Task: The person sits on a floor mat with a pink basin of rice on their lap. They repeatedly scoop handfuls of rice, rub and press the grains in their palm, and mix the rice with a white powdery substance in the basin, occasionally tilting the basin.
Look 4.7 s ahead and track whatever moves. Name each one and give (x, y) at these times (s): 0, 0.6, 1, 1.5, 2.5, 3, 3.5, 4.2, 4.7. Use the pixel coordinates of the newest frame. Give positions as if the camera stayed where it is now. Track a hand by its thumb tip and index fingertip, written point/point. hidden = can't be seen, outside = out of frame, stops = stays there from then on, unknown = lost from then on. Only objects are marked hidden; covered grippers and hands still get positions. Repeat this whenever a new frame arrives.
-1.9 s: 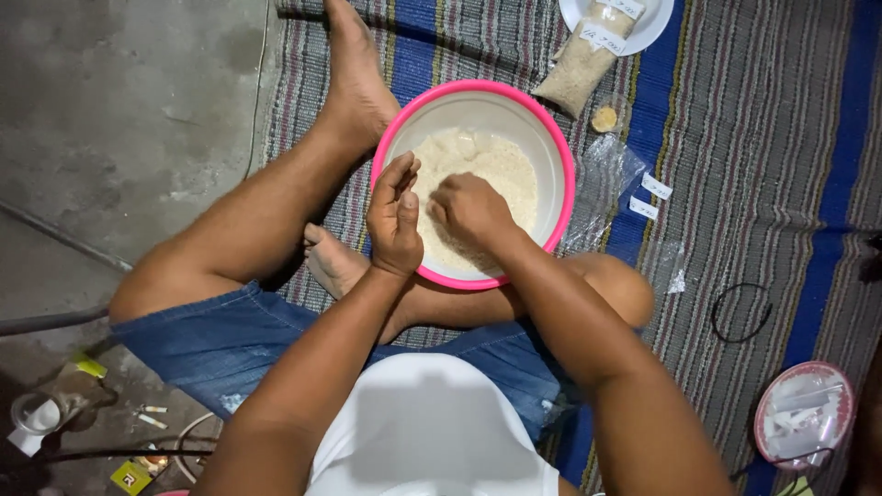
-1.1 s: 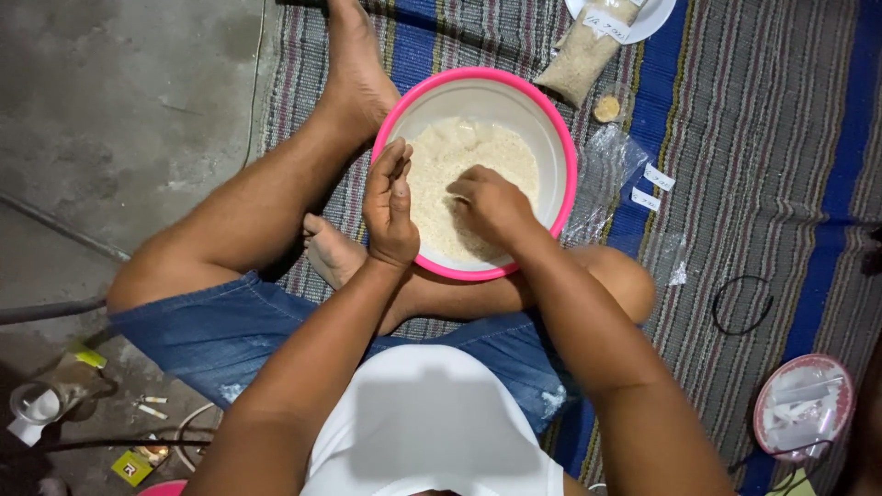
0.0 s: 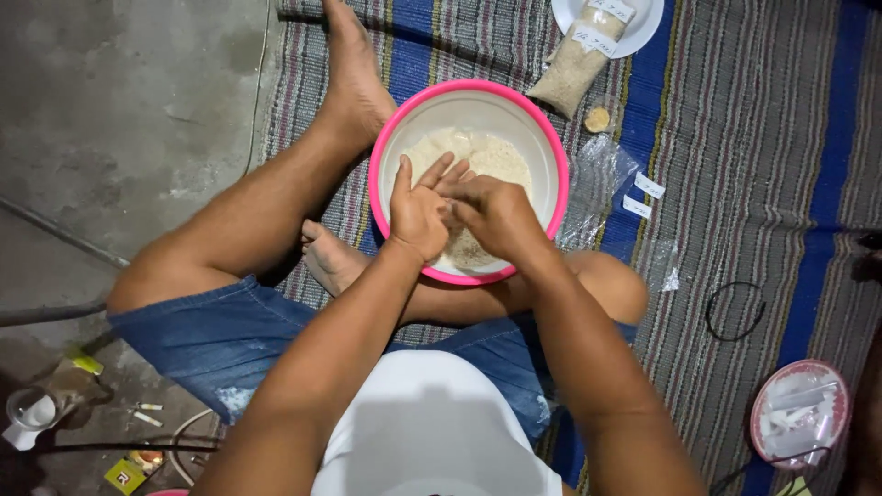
left hand: (398, 157)/(448, 153) (396, 155)/(469, 159) stops
right hand: (454, 211)/(442, 195) (482, 210)/(475, 201) (440, 243)/(448, 199) (435, 256)/(462, 195) (429, 262)/(430, 229) (441, 237)/(441, 212) (441, 235)/(442, 226) (439, 234)/(435, 227) (449, 231)/(446, 226)

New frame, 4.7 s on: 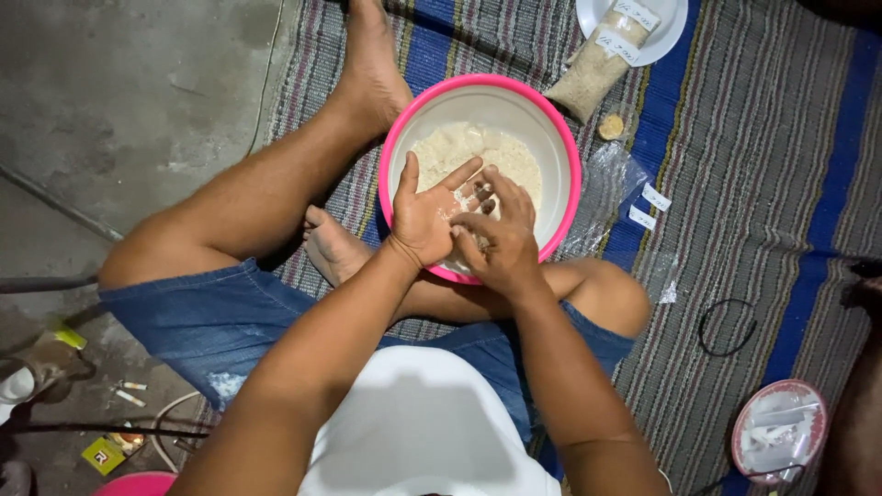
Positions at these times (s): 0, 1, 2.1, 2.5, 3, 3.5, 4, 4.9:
left hand: (403, 153)/(479, 158) (403, 150)/(480, 156) (412, 154)/(483, 162) (409, 161)/(479, 166) (417, 152)/(487, 160) (513, 256)/(507, 199) (517, 260)/(517, 193) (459, 190)/(458, 161)
right hand: (458, 230)/(456, 224) (455, 228)/(446, 221) (451, 220)/(453, 215) (449, 220)/(454, 213) (487, 203)/(487, 202) (639, 125)/(636, 125) (641, 129)/(635, 130) (497, 198)/(504, 198)

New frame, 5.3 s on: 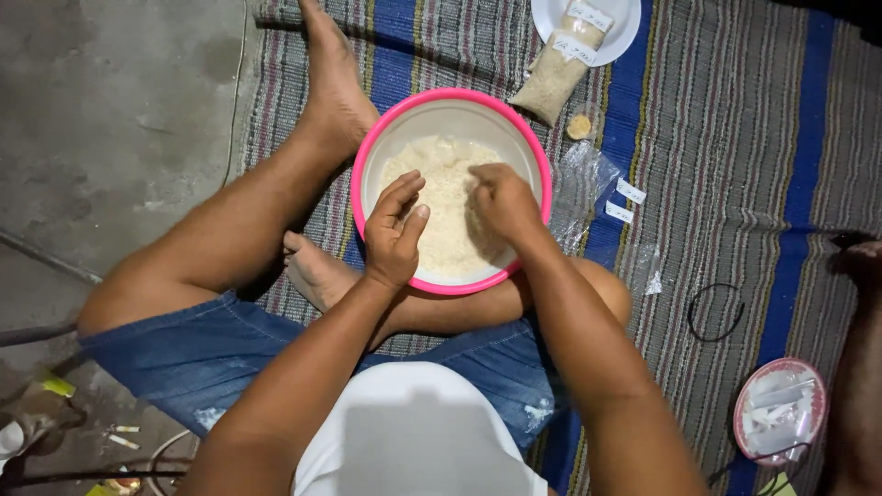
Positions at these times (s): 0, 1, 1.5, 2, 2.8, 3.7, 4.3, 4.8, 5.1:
left hand: (426, 209)/(422, 180) (420, 205)/(417, 179) (418, 205)/(415, 179) (419, 206)/(416, 182) (400, 196)/(406, 172) (392, 192)/(404, 170) (374, 171)/(434, 172) (362, 172)/(438, 171) (363, 174)/(438, 170)
right hand: (482, 191)/(469, 174) (475, 218)/(471, 208) (435, 202)/(443, 179) (434, 260)/(437, 249) (432, 214)/(435, 206) (427, 268)/(426, 256) (420, 238)/(408, 225) (467, 206)/(459, 214) (438, 240)/(437, 208)

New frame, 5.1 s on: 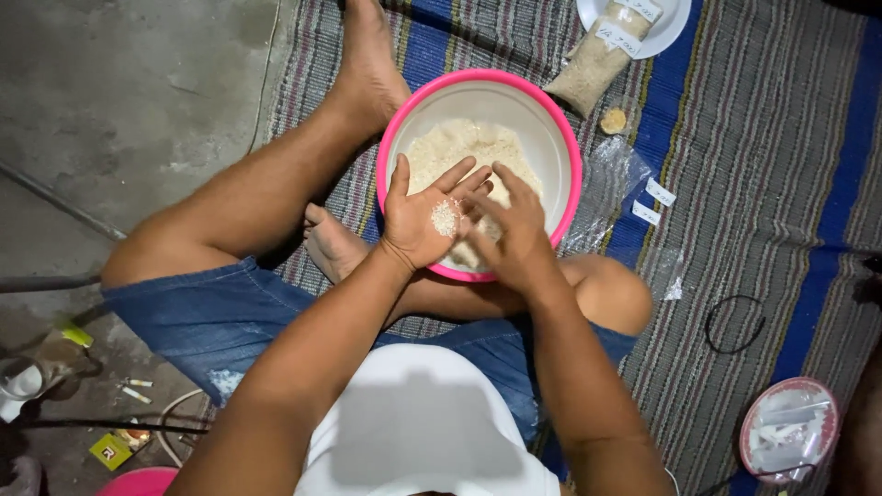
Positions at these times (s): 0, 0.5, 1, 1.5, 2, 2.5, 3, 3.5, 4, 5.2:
right hand: (464, 230)/(465, 196) (431, 259)/(461, 195) (446, 239)/(470, 189) (422, 263)/(438, 216) (457, 236)/(460, 209) (448, 237)/(451, 216) (456, 221)/(460, 195) (460, 202)/(459, 196) (456, 204)/(462, 201) (477, 204)/(478, 205)

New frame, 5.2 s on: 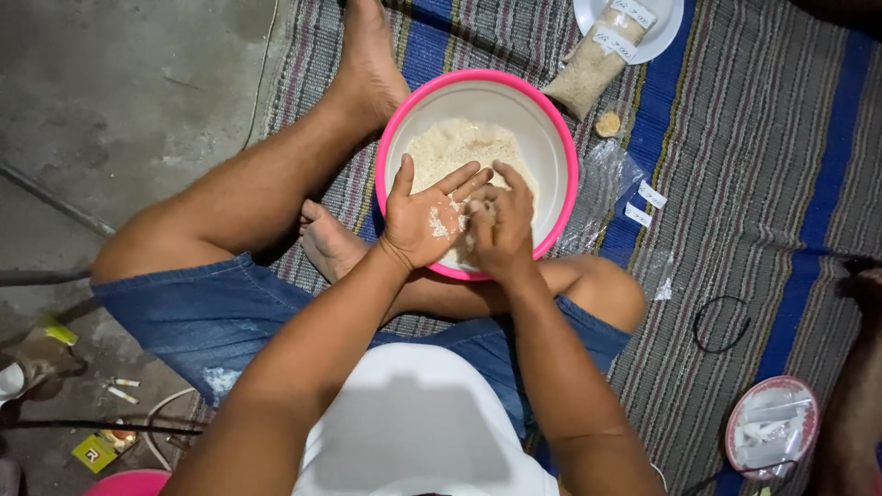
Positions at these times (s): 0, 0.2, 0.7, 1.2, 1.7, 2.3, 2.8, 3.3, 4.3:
left hand: (397, 156)/(475, 162) (403, 158)/(478, 169) (395, 155)/(482, 168) (394, 151)/(482, 167) (396, 154)/(482, 167) (484, 179)/(493, 156) (391, 152)/(478, 154) (388, 153)/(472, 155) (401, 155)/(483, 161)
right hand: (474, 203)/(476, 204) (443, 207)/(448, 205) (467, 208)/(455, 198) (490, 202)/(494, 183) (449, 220)/(446, 214) (474, 228)/(464, 209) (447, 231)/(441, 214) (474, 213)/(473, 197) (463, 220)/(461, 212)

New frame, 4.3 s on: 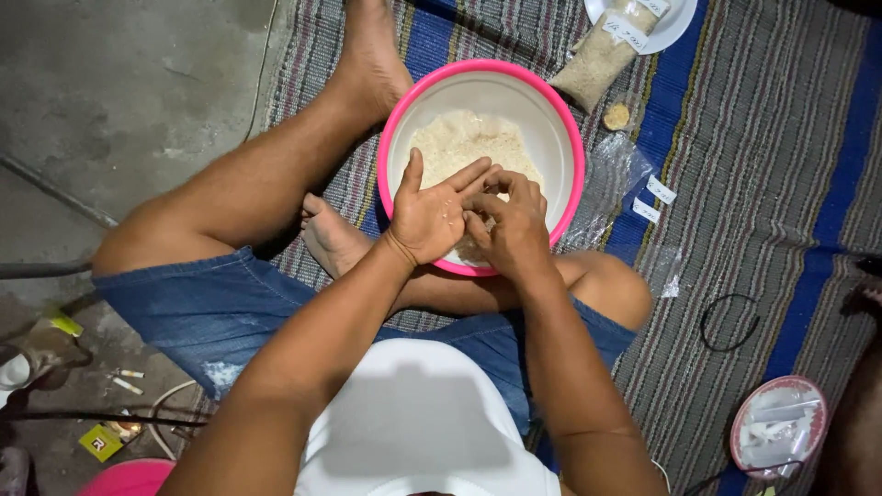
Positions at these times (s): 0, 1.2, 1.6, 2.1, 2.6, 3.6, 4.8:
left hand: (406, 149)/(490, 156) (403, 150)/(489, 166) (400, 150)/(487, 166) (397, 148)/(483, 160) (403, 149)/(486, 162) (407, 150)/(484, 162) (502, 234)/(500, 185)
right hand: (468, 216)/(467, 208) (450, 215)/(451, 211) (458, 210)/(450, 204) (518, 204)/(499, 206) (454, 215)/(451, 206) (448, 204)/(451, 203) (658, 122)/(654, 119)

